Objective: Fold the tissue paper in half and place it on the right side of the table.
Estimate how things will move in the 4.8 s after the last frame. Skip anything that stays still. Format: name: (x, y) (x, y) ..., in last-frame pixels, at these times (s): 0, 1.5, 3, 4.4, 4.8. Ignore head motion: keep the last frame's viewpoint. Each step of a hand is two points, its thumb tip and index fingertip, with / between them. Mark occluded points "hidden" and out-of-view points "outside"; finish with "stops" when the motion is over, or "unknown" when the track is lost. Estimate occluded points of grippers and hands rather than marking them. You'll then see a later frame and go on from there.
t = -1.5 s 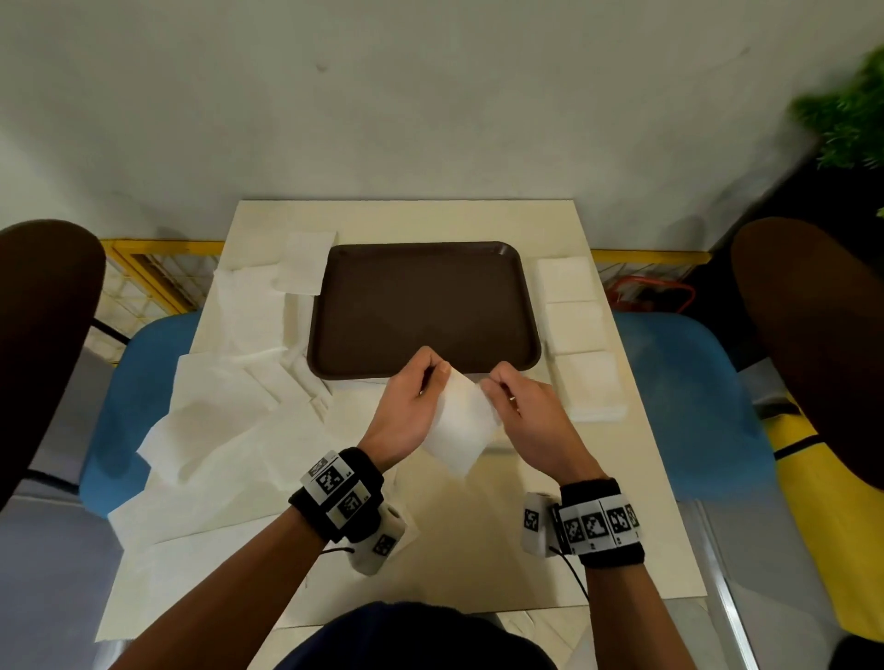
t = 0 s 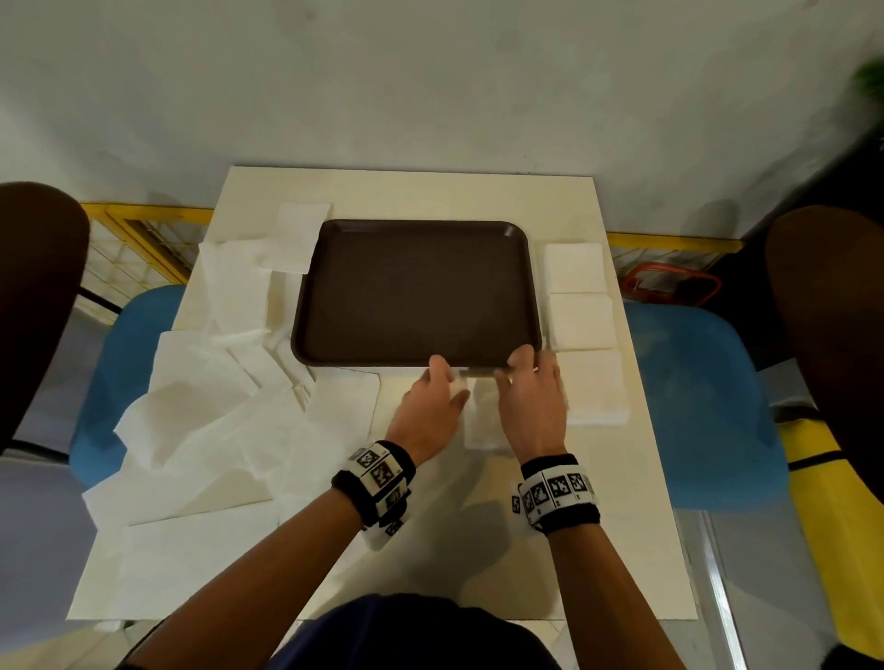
white tissue paper: (486, 412) (399, 456) stops
white tissue paper: (343, 412) (314, 418) (284, 414) (275, 440) (292, 441)
left hand: (465, 389)/(453, 380) (295, 415)/(294, 384) (253, 382)/(275, 354) (266, 392)/(274, 378) (292, 387)/(307, 368)
right hand: (501, 374)/(512, 367) (331, 425)/(335, 400) (307, 397)/(299, 369) (344, 416)/(288, 399) (301, 394)/(336, 406)

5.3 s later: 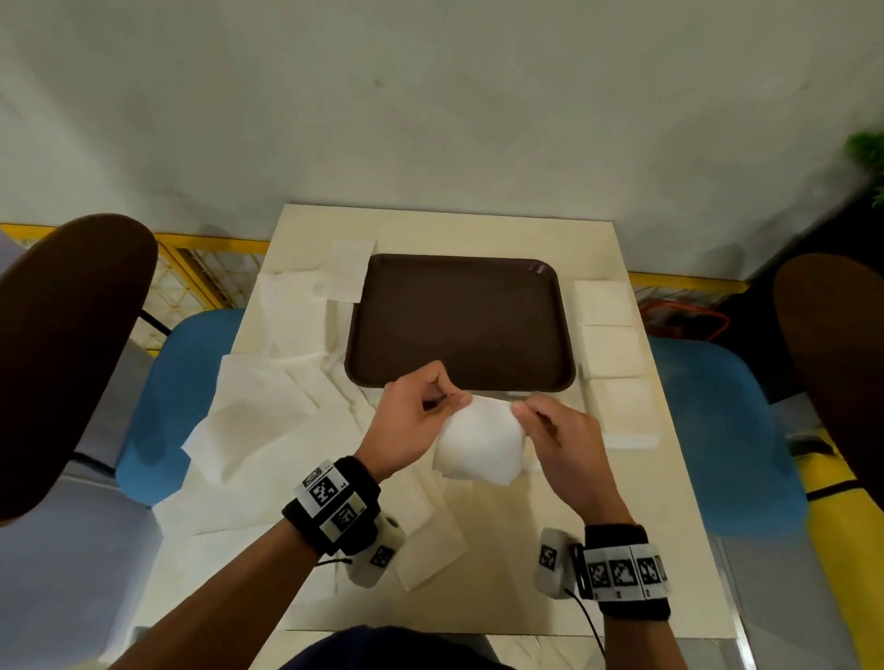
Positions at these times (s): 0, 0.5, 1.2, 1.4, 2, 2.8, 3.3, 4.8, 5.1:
white tissue paper: (481, 439) (546, 418) (542, 422) (542, 425) (544, 435) stops
white tissue paper: (407, 500) (407, 500) (407, 500) (407, 500) (407, 500) (406, 491) (418, 416) (414, 443) (419, 461)
left hand: (466, 395)/(452, 404) (526, 419)/(509, 391) (530, 437)/(527, 409) (530, 440)/(525, 406) (401, 516)/(395, 500) (375, 518)/(373, 523) (354, 450)/(346, 390) (359, 411)/(395, 425) (397, 429)/(403, 458)
right hand: (517, 407)/(522, 428) (573, 419)/(576, 417) (547, 436)/(558, 413) (546, 444)/(556, 419) (431, 488)/(438, 475) (391, 494)/(406, 476) (414, 451)/(421, 444) (412, 460)/(429, 451) (433, 448)/(463, 434)

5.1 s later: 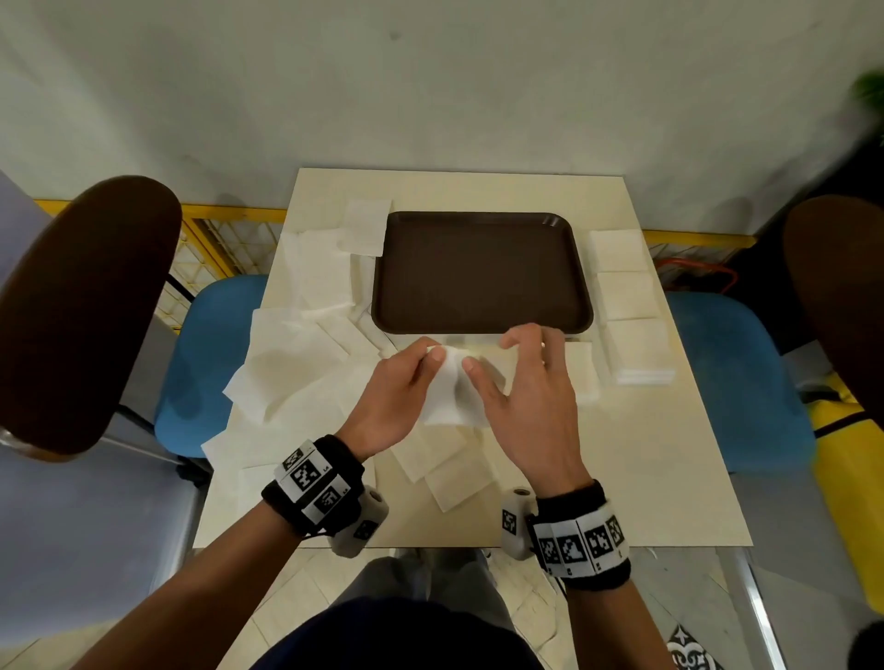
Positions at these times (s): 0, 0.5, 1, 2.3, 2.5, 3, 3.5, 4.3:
white tissue paper: (453, 388) (510, 393) (571, 365) stops
white tissue paper: (430, 449) (430, 449) (430, 449) (430, 449) (430, 449) (434, 427) (434, 376) (435, 361)
left hand: (438, 347)/(444, 374) (490, 342)/(484, 375) (554, 338)/(550, 349) (442, 470)/(423, 444) (437, 481)/(419, 449) (412, 453)/(419, 451) (398, 330)/(398, 339) (381, 330)/(390, 307)
right hand: (473, 360)/(500, 349) (540, 358)/(549, 381) (590, 350)/(607, 347) (458, 430)/(469, 421) (453, 436)/(459, 429) (453, 427)/(459, 429) (427, 391)/(433, 367) (451, 352)/(447, 345)

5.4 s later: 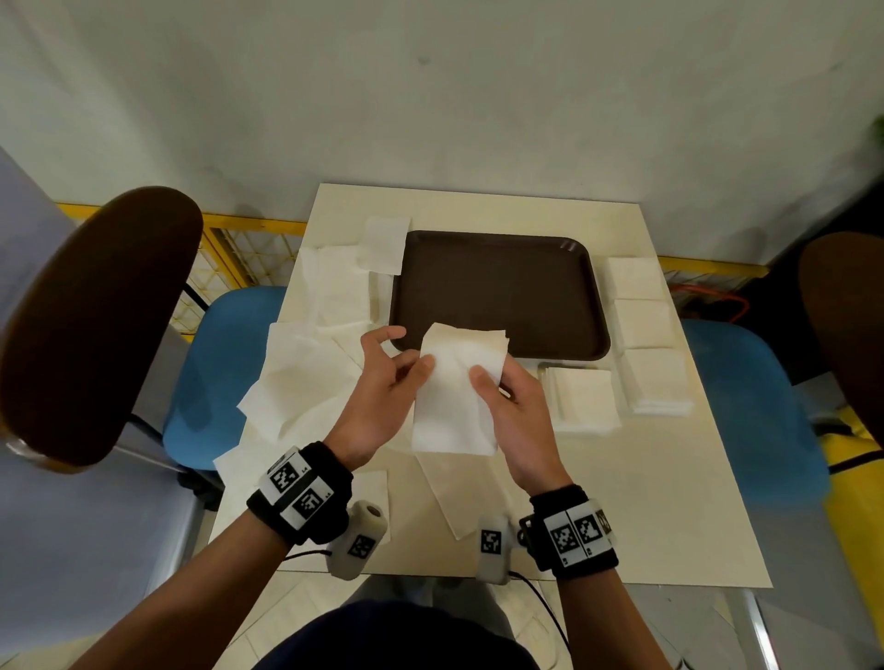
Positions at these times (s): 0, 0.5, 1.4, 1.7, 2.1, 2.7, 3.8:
white tissue paper: (457, 391) (464, 378) (478, 418) (503, 445) (563, 425) (583, 390) (584, 393)
left hand: (427, 356)/(408, 335) (430, 364)/(444, 358) (467, 389)/(467, 384) (508, 401)/(511, 395) (550, 371)/(544, 384) (576, 384)/(561, 360) (448, 505)/(447, 473)
right hand: (480, 367)/(472, 349) (486, 372)/(477, 363) (521, 388)/(511, 389) (516, 403)/(526, 422) (617, 401)/(623, 418) (607, 388)/(618, 387) (476, 470)/(499, 455)

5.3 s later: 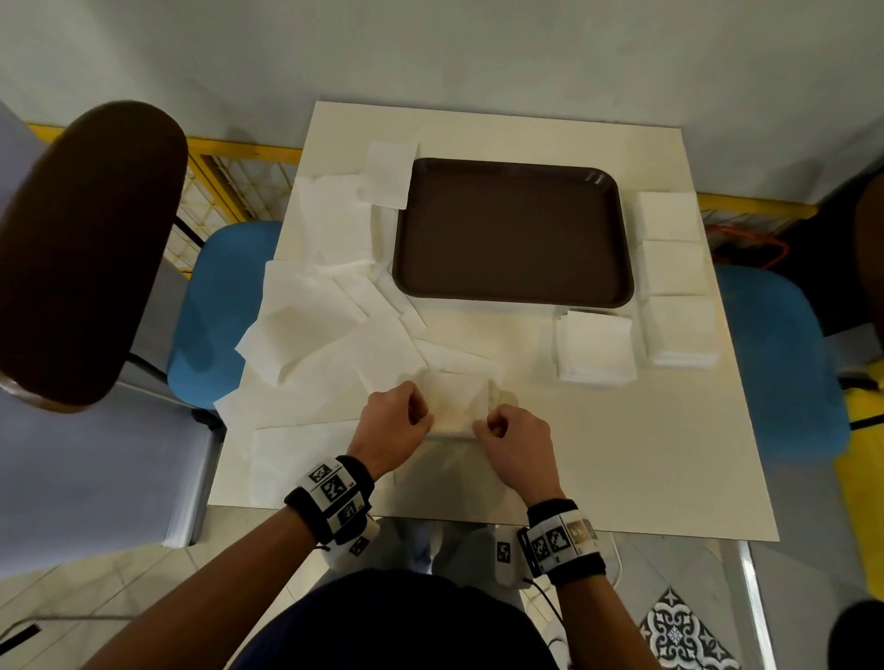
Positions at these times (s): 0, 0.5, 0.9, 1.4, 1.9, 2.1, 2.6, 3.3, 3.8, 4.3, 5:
white tissue paper: (456, 406) (459, 402) (458, 402) (466, 397) (510, 366) (545, 375) (623, 332) (615, 337) (624, 347) stops
white tissue paper: (463, 362) (463, 362) (463, 362) (463, 362) (463, 362) (463, 362) (463, 362) (463, 362) (463, 362) (446, 383) (500, 316)
left hand: (428, 417)/(422, 414) (447, 437)/(444, 413) (434, 425)/(436, 417) (462, 361)/(462, 369) (499, 329)/(489, 343) (535, 329)/(530, 334) (580, 293)/(582, 311) (582, 314)/(579, 312) (476, 338)/(475, 341) (423, 416)/(416, 379) (433, 326)/(459, 295)
right hand: (477, 423)/(489, 438) (476, 425)/(486, 437) (481, 423)/(489, 433) (479, 374)/(487, 382) (560, 342)/(561, 331) (554, 338)/(556, 357) (651, 309)/(657, 319) (609, 348)/(623, 341) (541, 369)/(549, 363) (462, 389)/(481, 376) (550, 294)/(553, 264)

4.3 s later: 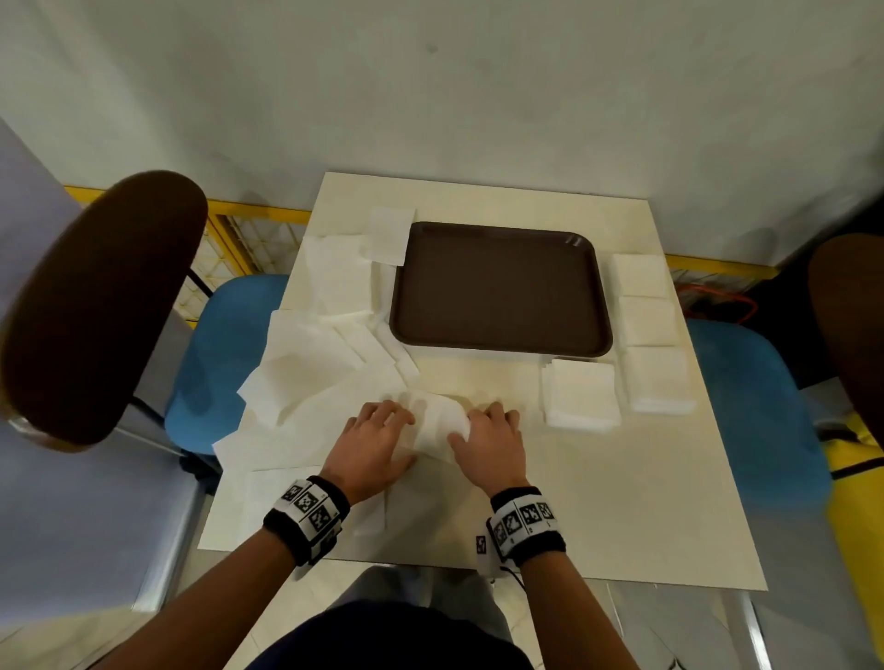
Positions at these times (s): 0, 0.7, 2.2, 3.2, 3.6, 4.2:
white tissue paper: (437, 426) (483, 360) (457, 376) (509, 377) (566, 393) (611, 377)
left hand: (414, 458)/(408, 422) (425, 370)/(449, 342) (417, 329)/(445, 327) (502, 367)/(505, 347) (549, 363)/(550, 372) (580, 366)/(571, 342)
right hand: (452, 433)/(471, 421) (527, 342)/(530, 316) (510, 347)/(490, 346) (510, 360)/(514, 364) (589, 381)/(588, 393) (625, 380)/(631, 377)

